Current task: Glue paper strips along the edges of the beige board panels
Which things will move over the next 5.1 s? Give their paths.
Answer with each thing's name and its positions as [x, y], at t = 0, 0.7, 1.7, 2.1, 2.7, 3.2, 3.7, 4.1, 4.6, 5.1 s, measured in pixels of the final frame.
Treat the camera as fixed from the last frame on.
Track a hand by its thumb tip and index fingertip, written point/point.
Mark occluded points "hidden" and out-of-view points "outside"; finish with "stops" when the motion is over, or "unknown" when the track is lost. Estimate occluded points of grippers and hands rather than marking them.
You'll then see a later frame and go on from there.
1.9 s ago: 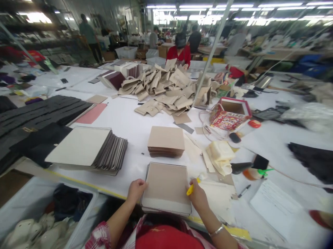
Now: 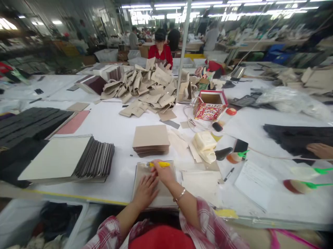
yellow glue brush: [159, 165] [205, 198] [200, 190] [197, 185] [174, 170] [173, 164] [173, 164] [172, 164] [174, 163] [173, 161]
cream paper strip: hidden [199, 190] [199, 190] [190, 179] [155, 170] [154, 165] [154, 164] [155, 164] [155, 166] [151, 164]
left hand: [157, 190]/[159, 180] [157, 191]/[159, 180] [157, 190]/[158, 180] [185, 180]/[184, 175] [140, 166]/[141, 168] [139, 165]/[138, 169] [140, 164]/[139, 168] [141, 164]/[139, 168] [139, 164]/[136, 169] [77, 169]/[63, 162]
right hand: [157, 163]/[154, 164] [202, 198]/[200, 194] [199, 188]/[197, 185] [191, 183]/[191, 180] [169, 173]/[171, 168] [168, 163]/[171, 162] [168, 163]/[171, 161] [169, 163]/[171, 160] [168, 162]/[172, 159] [164, 163]/[168, 157]

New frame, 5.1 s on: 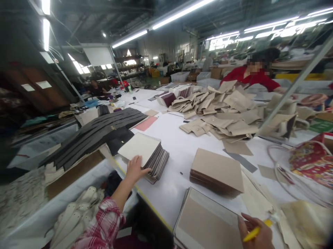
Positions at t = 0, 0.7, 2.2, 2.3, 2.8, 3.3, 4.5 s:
yellow glue brush: [257, 230] outside [248, 160] [262, 165] [272, 228] [312, 242] outside
dark-edged pale gray panel: [139, 149] [210, 232] stops
beige board sheet: [217, 169] [217, 169] [217, 169] [217, 169] [217, 170] [220, 153] [211, 228]
left hand: [148, 168]/[142, 157] outside [231, 200]/[231, 183] [230, 197]/[230, 184] [226, 187]/[226, 179] [221, 166]/[222, 166] [184, 211]/[181, 217]
right hand: [241, 223]/[246, 216] outside [246, 157]/[245, 162] [252, 159]/[251, 163] [265, 219]/[257, 208] [296, 227]/[289, 221] outside

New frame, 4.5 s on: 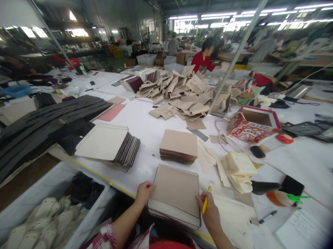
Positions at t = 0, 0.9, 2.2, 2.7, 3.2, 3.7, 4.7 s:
yellow glue brush: [206, 200] [204, 197] [185, 185] [176, 169] [234, 196] [218, 219] [215, 212]
left hand: [154, 184]/[152, 190] [155, 184]/[152, 189] [176, 189]/[175, 174] [175, 200]/[177, 191] [174, 200]/[178, 192] stops
right hand: [198, 196]/[202, 197] [198, 195]/[201, 194] [183, 183]/[180, 179] [172, 166]/[171, 168] [227, 190]/[224, 190] [216, 218]/[214, 215] [217, 215]/[212, 209]

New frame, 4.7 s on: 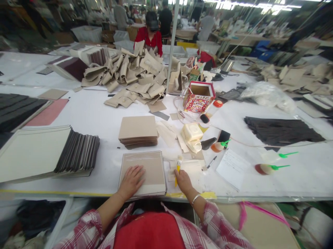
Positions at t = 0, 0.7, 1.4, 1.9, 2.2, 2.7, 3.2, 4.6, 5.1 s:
yellow glue brush: [177, 174] [180, 169] [192, 163] [173, 161] [161, 156] [158, 153] [158, 153] [146, 165] [165, 167]
cream paper strip: [185, 174] [175, 167] [182, 168] [152, 161] [142, 160] [140, 155] [140, 154] [136, 155] hidden
dark-edged pale gray panel: [32, 152] [32, 152] [32, 152] [32, 152] [32, 152] [32, 152] [32, 152] [36, 151] [143, 177]
left hand: [142, 179]/[145, 171] [176, 168]/[173, 162] [182, 164]/[178, 154] [141, 158]/[143, 159] [125, 159]/[127, 162] [125, 155]/[123, 160] [125, 155]/[123, 161] [46, 170]/[49, 165] [151, 204]/[155, 187]
right hand: [179, 175]/[175, 172] [177, 167]/[176, 167] [187, 161]/[187, 161] [166, 161]/[170, 159] [157, 156]/[159, 156] [153, 152]/[156, 151] [155, 152]/[156, 151] [139, 164]/[139, 158] [159, 169]/[161, 167]

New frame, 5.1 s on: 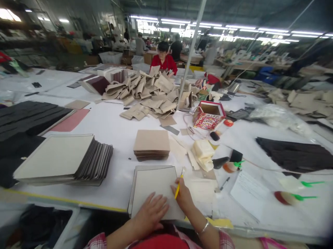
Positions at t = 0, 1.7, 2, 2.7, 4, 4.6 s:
yellow glue brush: [179, 185] [222, 169] [212, 174] [162, 136] hidden [179, 152]
dark-edged pale gray panel: [155, 194] [153, 186] stops
beige board sheet: [152, 140] [152, 140] [152, 140] [152, 140] [153, 141] [147, 134]
left hand: [164, 226]/[169, 207] [149, 211]/[155, 198] [150, 206]/[154, 192] [159, 155]/[158, 145] [158, 152]/[157, 146] [139, 140]/[136, 138]
right hand: [172, 187]/[174, 184] [215, 166]/[213, 167] [210, 174]/[209, 171] [153, 134]/[154, 136] unknown

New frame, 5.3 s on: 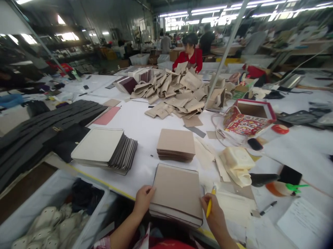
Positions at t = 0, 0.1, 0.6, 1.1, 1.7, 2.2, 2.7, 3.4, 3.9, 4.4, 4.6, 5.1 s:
yellow glue brush: [210, 203] [208, 201] [206, 199] [204, 197] [202, 194] [207, 193] [191, 181] [179, 170] [232, 212] [231, 219] [244, 221] [228, 209]
cream paper strip: hidden hidden hidden hidden hidden hidden hidden hidden [223, 211] [223, 211] [234, 216] [211, 202]
left hand: [154, 188]/[154, 193] [154, 187]/[154, 193] [155, 183]/[152, 191] [156, 185]/[152, 191] [155, 184]/[151, 189] [156, 182]/[151, 179] [176, 188]/[177, 175] [173, 198]/[174, 187] [172, 198]/[175, 189] [174, 200]/[176, 189] [189, 201]/[193, 188] [207, 197]/[203, 199]
right hand: [202, 200]/[205, 200] [200, 198]/[204, 198] [198, 195]/[201, 194] [200, 196]/[200, 193] [198, 194]/[198, 191] [201, 192]/[202, 187] [187, 181]/[186, 175] [176, 166]/[175, 169] [227, 207]/[225, 202] [230, 218]/[226, 212] [237, 216]/[235, 215] [216, 207]/[222, 202]

